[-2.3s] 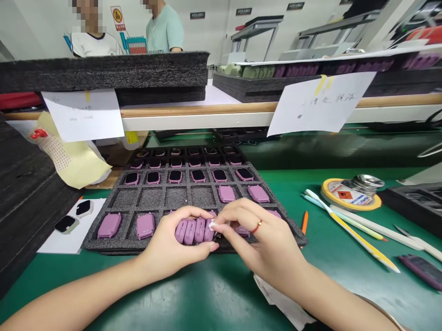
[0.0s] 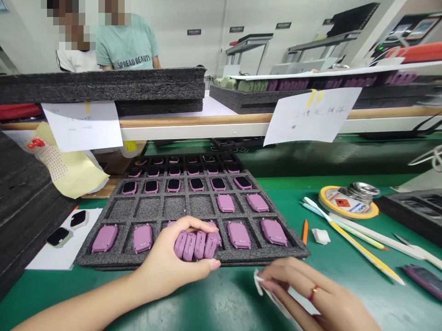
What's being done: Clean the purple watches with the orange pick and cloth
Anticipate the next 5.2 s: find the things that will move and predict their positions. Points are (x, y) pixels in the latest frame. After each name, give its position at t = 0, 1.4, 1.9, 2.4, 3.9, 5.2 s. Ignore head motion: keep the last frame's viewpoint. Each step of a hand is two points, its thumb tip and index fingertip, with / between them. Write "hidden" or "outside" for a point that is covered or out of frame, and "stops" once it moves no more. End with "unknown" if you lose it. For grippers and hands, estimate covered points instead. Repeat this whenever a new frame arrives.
purple smartwatch: (211, 246) (208, 263) (223, 265) (219, 266) (187, 263) (190, 256)
purple smartwatch: (200, 245) (199, 262) (213, 256) (210, 258) (171, 254) (174, 254)
purple smartwatch: (189, 246) (186, 268) (199, 254) (197, 256) (163, 255) (167, 257)
purple smartwatch: (180, 245) (173, 272) (186, 254) (185, 255) (156, 247) (161, 249)
crumpled white cloth: (280, 296) (238, 325) stops
left hand: (216, 263)/(211, 234) (220, 286)/(208, 242) (234, 325)/(195, 198) (232, 306)/(223, 255) (164, 233)/(209, 236) (174, 220)/(206, 237)
right hand: (266, 273)/(257, 280) (187, 281)/(180, 204) (181, 279)/(199, 186) (185, 278)/(200, 190) (187, 281)/(186, 234) (192, 272)/(191, 229)

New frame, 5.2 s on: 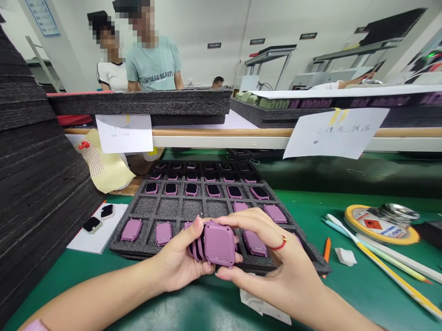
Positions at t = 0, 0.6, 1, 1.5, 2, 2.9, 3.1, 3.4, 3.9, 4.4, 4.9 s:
purple smartwatch: (219, 245) (218, 202) (214, 208) stops
purple smartwatch: (201, 245) (228, 277) (215, 245) (215, 245) (215, 249) (222, 248) (217, 247) (217, 245) (194, 207) stops
purple smartwatch: (195, 246) (220, 261) (204, 247) (199, 248) (200, 250) (202, 242) (199, 248) (200, 247) (217, 274) (213, 247) (212, 242)
purple smartwatch: (189, 239) (206, 257) (197, 249) (192, 251) (193, 252) (194, 248) (193, 252) (193, 251) (204, 278) (197, 253) (196, 247)
clear screen film: hidden hidden hidden (246, 221) (234, 219) hidden hidden hidden hidden hidden hidden
left hand: (203, 215)/(227, 235) (241, 264)/(243, 268) (213, 216)/(227, 245) (211, 214)/(228, 233) (210, 217)/(227, 235) (211, 216)/(219, 239) (209, 215)/(224, 237) (210, 214)/(224, 239) (232, 249)/(237, 275) (209, 215)/(225, 244) (207, 209)/(223, 237)
right hand: (216, 262)/(219, 224) (218, 206)/(216, 195) (213, 260)/(222, 242) (253, 223)/(258, 236) (249, 233)/(243, 233) (213, 263)/(216, 227) (216, 260)/(217, 223) (217, 258)/(211, 224) (193, 215)/(191, 199) (208, 262)/(218, 241) (228, 229)/(231, 237)

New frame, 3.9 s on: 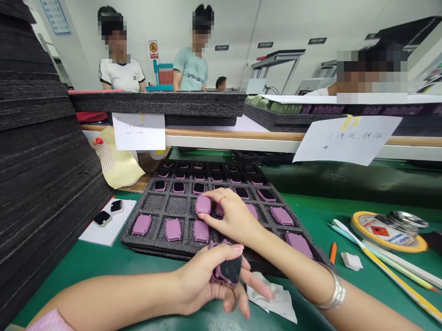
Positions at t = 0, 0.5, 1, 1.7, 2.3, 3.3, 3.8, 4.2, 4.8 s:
purple smartwatch: (230, 268) (226, 242) (226, 237) (227, 240) (232, 247) (174, 204) stops
purple smartwatch: (218, 270) (210, 247) (213, 239) (211, 240) (217, 244) (225, 272) (222, 241) (225, 236) (227, 236)
clear screen film: hidden hidden (230, 225) (230, 240) hidden hidden hidden hidden hidden
clear screen film: hidden hidden hidden hidden hidden hidden hidden (244, 216) (238, 226)
left hand: (246, 244)/(248, 270) (222, 212)/(237, 240) (222, 205)/(236, 233) (221, 206)/(240, 234) (226, 211)/(237, 242) (247, 235)/(245, 269) (224, 207)/(234, 238) (226, 206)/(238, 232) (225, 206)/(239, 233)
right hand: (202, 212)/(201, 197) (222, 256)/(232, 236) (242, 225)/(247, 232) (257, 259)/(241, 255) (219, 258)/(223, 222) (175, 204)/(174, 191) (221, 259)/(229, 245) (258, 211)/(262, 221) (255, 239)/(247, 237)

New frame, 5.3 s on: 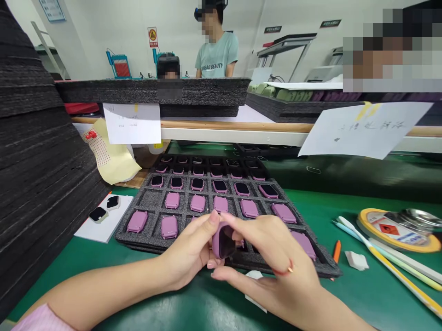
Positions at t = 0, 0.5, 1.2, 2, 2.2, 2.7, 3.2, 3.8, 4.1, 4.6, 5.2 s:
purple smartwatch: (223, 241) (224, 239) (220, 238) (197, 209) (155, 192) (150, 198) stops
stack of purple smartwatches: hidden hidden hidden hidden hidden (218, 185) (216, 183) (198, 179) (241, 182) (267, 183) (241, 197)
left hand: (224, 209)/(234, 236) (223, 205)/(232, 234) (223, 202)/(235, 233) (203, 200)/(199, 202) (162, 185)/(162, 190) (203, 212)/(203, 218) (215, 229)/(217, 231) (214, 229)/(215, 231) (216, 228)/(215, 231) (215, 229)/(215, 232) (213, 214)/(218, 212)
right hand: (218, 259)/(218, 226) (216, 261)/(220, 220) (221, 253)/(224, 217) (227, 243)/(223, 203) (240, 224)/(230, 207) (217, 187)/(213, 183) (211, 186)/(211, 179) (196, 183)/(196, 176) (234, 185)/(232, 179) (259, 185)/(257, 179) (233, 204)/(225, 179)

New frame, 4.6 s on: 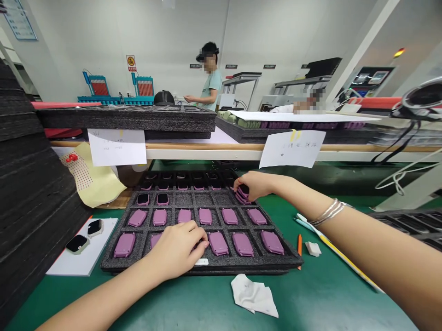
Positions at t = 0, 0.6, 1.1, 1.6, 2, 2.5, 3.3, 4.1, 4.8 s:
stack of purple smartwatches: (242, 193) (222, 208) (215, 243) (217, 243) (214, 247) (214, 244) (208, 248) (206, 245) (205, 236)
left hand: (204, 241)/(204, 245) (201, 227)/(205, 224) (203, 214)/(217, 226) (208, 218)/(222, 233) (218, 227)/(223, 234) (196, 221)/(226, 231) (225, 273)/(223, 221) (218, 257)/(209, 218) (217, 247)/(214, 216)
right hand: (237, 196)/(234, 191) (216, 215)/(208, 193) (199, 260)/(203, 209) (203, 257)/(206, 203) (201, 258)/(204, 203) (198, 269)/(194, 217) (193, 270)/(200, 201) (202, 248)/(197, 227) (221, 241)/(213, 219)

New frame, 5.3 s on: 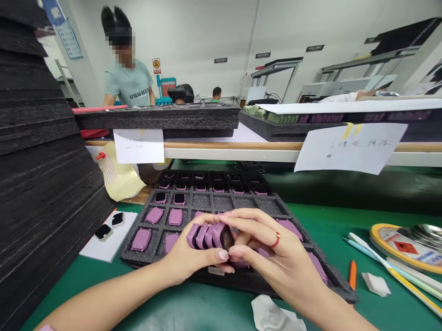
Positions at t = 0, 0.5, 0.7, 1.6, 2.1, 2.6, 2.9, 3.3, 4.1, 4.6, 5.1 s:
stack of purple smartwatches: (210, 237) (214, 244) (211, 239) (213, 247) (215, 254) (215, 256) (216, 254) (216, 256) (218, 256) (218, 259) (219, 262)
small white wipe: (376, 284) hidden hidden (379, 279) (441, 234) (233, 260) (233, 255) (232, 263) (235, 265) (243, 257) (241, 247)
left hand: (234, 255)/(226, 225) (230, 263)/(226, 233) (226, 255)/(225, 231) (239, 261)/(224, 231) (237, 274)/(224, 233) (236, 280)/(230, 242) (237, 277)/(229, 249) (238, 280)/(231, 251) (239, 282)/(232, 251) (238, 283)/(234, 251) (236, 286)/(237, 236)
right hand: (228, 241)/(217, 225) (230, 233)/(230, 244) (233, 241)/(230, 249) (369, 269)/(381, 276) (429, 215)/outside (247, 260)/(240, 262) (243, 250)/(237, 255) (244, 254)/(237, 259) (245, 259)/(239, 264) (242, 252)/(245, 257) (241, 247)/(246, 252)

